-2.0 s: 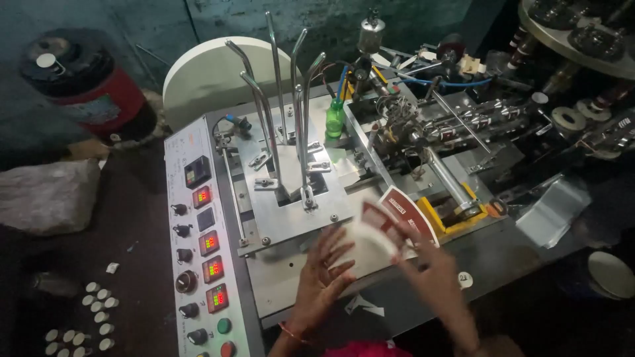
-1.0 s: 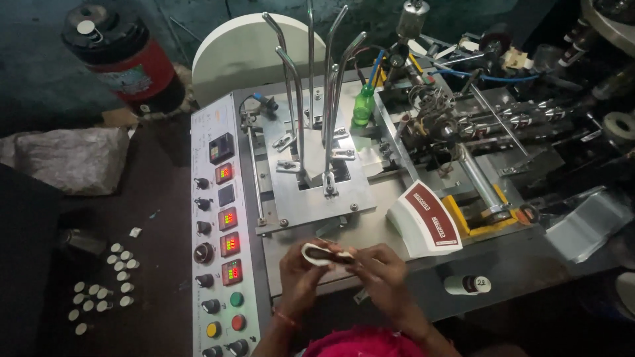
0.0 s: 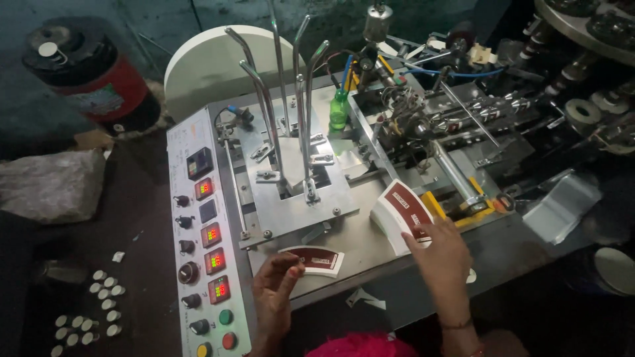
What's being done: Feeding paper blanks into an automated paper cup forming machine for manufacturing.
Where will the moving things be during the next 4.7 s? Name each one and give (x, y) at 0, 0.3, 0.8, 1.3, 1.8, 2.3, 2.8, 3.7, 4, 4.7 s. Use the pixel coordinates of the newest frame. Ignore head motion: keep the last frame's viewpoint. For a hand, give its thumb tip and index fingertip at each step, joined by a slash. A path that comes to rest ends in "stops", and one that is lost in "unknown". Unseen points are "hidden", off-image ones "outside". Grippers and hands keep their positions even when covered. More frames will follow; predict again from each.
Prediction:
bunch of maroon and white cup blanks: (407, 210) (413, 211) (321, 264) (309, 264) (307, 248) (315, 259) (315, 259) hidden hidden hidden
bunch of maroon and white cup blanks: hidden hidden hidden hidden hidden hidden (419, 205) (312, 270) (303, 253) (312, 254)
left hand: (294, 267)/(293, 258) (310, 271)/(312, 265) (300, 220)/(317, 229) (253, 255)/(300, 245) (244, 227)/(271, 223) (245, 249)/(263, 250) (283, 245)/(290, 249) (250, 256)/(304, 253) (249, 236)/(286, 246) (227, 242)/(253, 229)
right hand: (408, 235)/(420, 230) (411, 234)/(426, 224) (333, 291)/(332, 257) (315, 288)/(308, 265) (319, 267)/(317, 243) (389, 237)/(394, 231) (412, 234)/(424, 223) (312, 291)/(304, 269) (316, 275)/(312, 256) (344, 254)/(347, 240)

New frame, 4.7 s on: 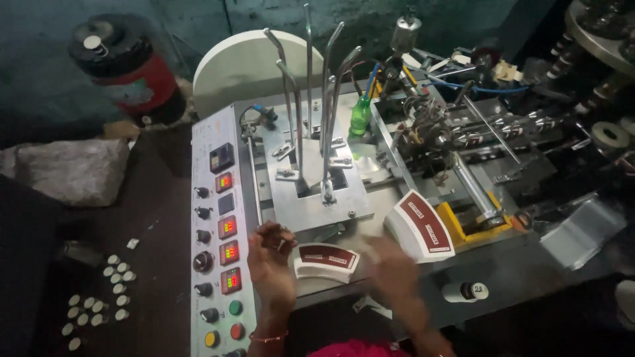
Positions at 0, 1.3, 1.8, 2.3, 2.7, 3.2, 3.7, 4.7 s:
bunch of maroon and white cup blanks: hidden (321, 277) (312, 254) (332, 257) (332, 257) hidden hidden hidden
bunch of maroon and white cup blanks: hidden hidden hidden hidden (421, 221) (340, 249) (326, 264) (330, 253)
left hand: (248, 239)/(273, 228) (275, 265)/(320, 261) (268, 229)/(294, 243) (248, 239)/(267, 226) (280, 237)/(298, 234) (316, 218)/(331, 221) (278, 248)/(321, 245) (265, 236)/(285, 236)
right hand: (358, 260)/(362, 246) (324, 291)/(324, 266) (328, 271)/(322, 252) (377, 253)/(381, 243) (418, 245)/(431, 241) (363, 278)/(374, 242) (331, 289)/(323, 264) (410, 244)/(421, 239)

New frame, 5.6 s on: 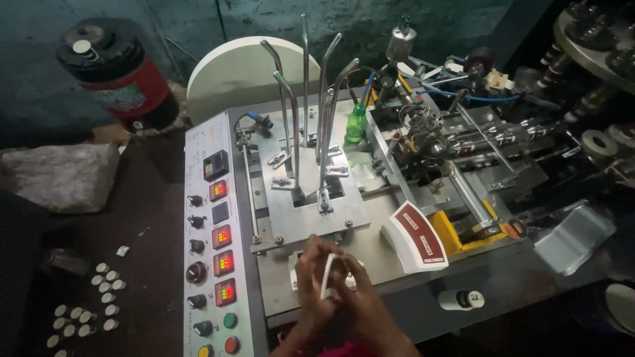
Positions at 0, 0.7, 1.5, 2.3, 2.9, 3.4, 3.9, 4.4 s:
bunch of maroon and white cup blanks: (333, 275) (320, 257) (333, 264) hidden hidden hidden hidden hidden
bunch of maroon and white cup blanks: hidden hidden (413, 230) (331, 282) (314, 256) (329, 262) (329, 262) hidden
bunch of maroon and white cup blanks: hidden hidden hidden hidden hidden hidden (418, 230) (327, 270)
left hand: (326, 269)/(336, 257) (254, 231)/(292, 237) (269, 246)/(296, 251) (310, 255)/(331, 257) (272, 232)/(293, 254) (250, 246)/(271, 239) (287, 245)/(296, 250) (311, 243)/(329, 248)
right hand: (334, 301)/(329, 275) (331, 279)/(330, 254) (409, 253)/(422, 247) (326, 302)/(330, 268) (330, 270)/(326, 253) (355, 273)/(356, 256) (413, 251)/(429, 239) (328, 296)/(327, 269)

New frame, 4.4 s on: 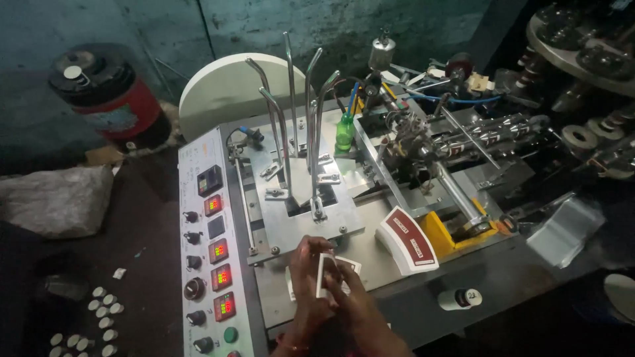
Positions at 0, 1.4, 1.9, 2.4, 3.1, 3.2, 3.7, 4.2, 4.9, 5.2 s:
bunch of maroon and white cup blanks: hidden (409, 232) (371, 244) (317, 287) (325, 256) (324, 268) (330, 268) (330, 268) hidden hidden
bunch of maroon and white cup blanks: hidden hidden hidden hidden hidden hidden (406, 233) (397, 236) (314, 275) (308, 258)
left hand: (307, 250)/(326, 254) (267, 250)/(290, 248) (304, 237)/(319, 237) (275, 276)/(316, 265) (251, 245)/(279, 234) (243, 251)/(266, 237) (265, 245)/(284, 246) (301, 240)/(313, 245) (256, 261)/(300, 256) (256, 235)/(290, 252)
right hand: (328, 301)/(326, 274) (405, 258)/(413, 250) (378, 272)/(391, 244) (323, 307)/(313, 287) (334, 282)/(330, 259) (340, 283)/(335, 264) (405, 257)/(417, 249) (395, 265)/(408, 241) (317, 297)/(310, 279) (324, 270)/(319, 252)

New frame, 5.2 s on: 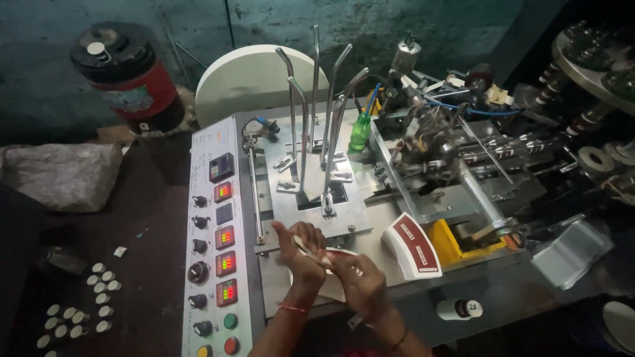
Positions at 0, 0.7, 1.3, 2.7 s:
bunch of maroon and white cup blanks: (319, 256) (331, 279) hidden hidden
left hand: (269, 228)/(302, 248) (319, 293)/(315, 264) (313, 300)/(312, 257) (321, 289)/(306, 263)
right hand: (334, 269)/(331, 251) (334, 297)/(339, 261) (343, 297)/(324, 261) (299, 307)/(295, 238)

